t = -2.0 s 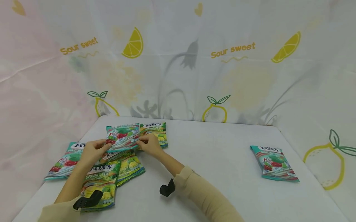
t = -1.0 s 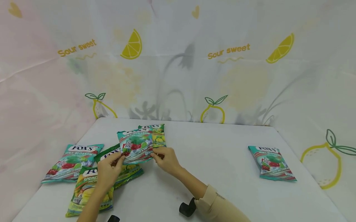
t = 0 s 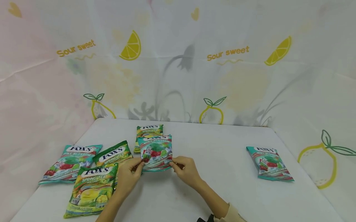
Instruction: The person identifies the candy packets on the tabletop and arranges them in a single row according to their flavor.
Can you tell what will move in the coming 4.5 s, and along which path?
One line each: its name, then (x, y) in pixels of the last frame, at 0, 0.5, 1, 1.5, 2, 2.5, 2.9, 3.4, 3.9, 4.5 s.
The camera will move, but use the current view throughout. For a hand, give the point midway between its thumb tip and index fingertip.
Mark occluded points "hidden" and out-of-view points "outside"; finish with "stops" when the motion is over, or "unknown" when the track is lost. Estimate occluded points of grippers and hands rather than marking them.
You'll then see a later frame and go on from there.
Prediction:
teal Fox's Mint Blossom candy packet: (156, 154) (167, 155) (175, 156) (180, 157) (184, 159) (190, 159) (195, 159) (203, 158) (209, 158) (217, 158)
left hand: (141, 162) (152, 163) (160, 163) (166, 163) (171, 164) (177, 164) (183, 164) (191, 162) (198, 163) (206, 163)
right hand: (166, 164) (176, 167) (184, 168) (189, 168) (193, 168) (200, 167) (205, 167) (213, 165) (221, 165) (228, 165)

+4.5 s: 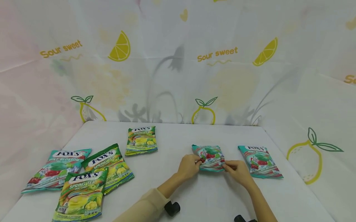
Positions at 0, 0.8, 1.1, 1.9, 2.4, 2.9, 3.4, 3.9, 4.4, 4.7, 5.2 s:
teal Fox's Mint Blossom candy packet: (210, 158) (217, 158) (221, 159) (229, 161) (234, 163) stops
left hand: (199, 163) (208, 163) (211, 163) (218, 165) (223, 167) (225, 167) (225, 166) (222, 172) (221, 176) stops
right hand: (221, 165) (230, 166) (233, 168) (242, 173) (248, 176) (250, 175) stops

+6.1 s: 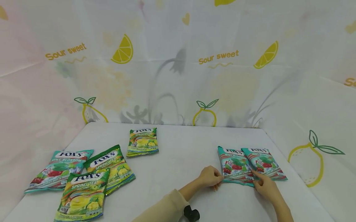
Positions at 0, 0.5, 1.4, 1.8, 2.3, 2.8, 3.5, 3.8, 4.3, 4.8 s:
left hand: (220, 182) (217, 183) (206, 182) (201, 178) (192, 174) (182, 172) (168, 170) (163, 171) (155, 174) (147, 177)
right hand: (252, 178) (252, 178) (235, 171) (228, 172) (218, 172) (211, 171) (198, 170) (190, 171) (180, 168) (173, 170)

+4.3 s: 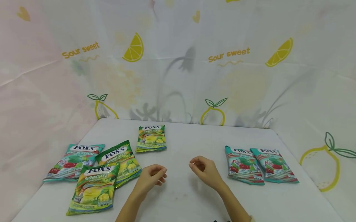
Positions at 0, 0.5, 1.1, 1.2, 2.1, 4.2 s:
left hand: (162, 170) (154, 172) (143, 176) (141, 177) (128, 179) (66, 199)
right hand: (187, 166) (180, 167) (166, 169) (163, 170) (140, 178) (104, 191)

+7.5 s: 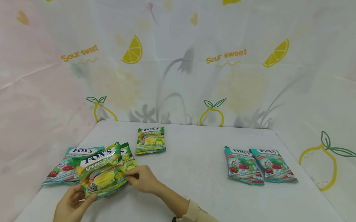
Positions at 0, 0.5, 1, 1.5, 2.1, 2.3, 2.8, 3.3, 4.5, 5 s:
green Fox's Spring Tea candy packet: (103, 173) (118, 165) (128, 156) (133, 151) (139, 150) (140, 151) (143, 155) (152, 153) (172, 155) (177, 156)
left hand: (88, 191) (105, 182) (113, 172) (119, 164) (125, 162) (126, 163) (130, 167) (138, 164) (158, 162) (163, 162)
right hand: (121, 177) (135, 170) (144, 162) (148, 158) (153, 157) (154, 157) (156, 160) (165, 160) (181, 163) (185, 164)

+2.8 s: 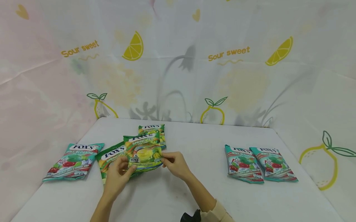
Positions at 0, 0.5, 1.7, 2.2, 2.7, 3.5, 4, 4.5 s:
green Fox's Spring Tea candy packet: (144, 152) (152, 151) (173, 152) (177, 154) stops
left hand: (130, 164) (139, 161) (159, 160) (164, 159) (165, 159) (163, 163) (161, 166) (154, 162)
right hand: (157, 157) (165, 158) (182, 161) (186, 162) (188, 163) (188, 166) stops

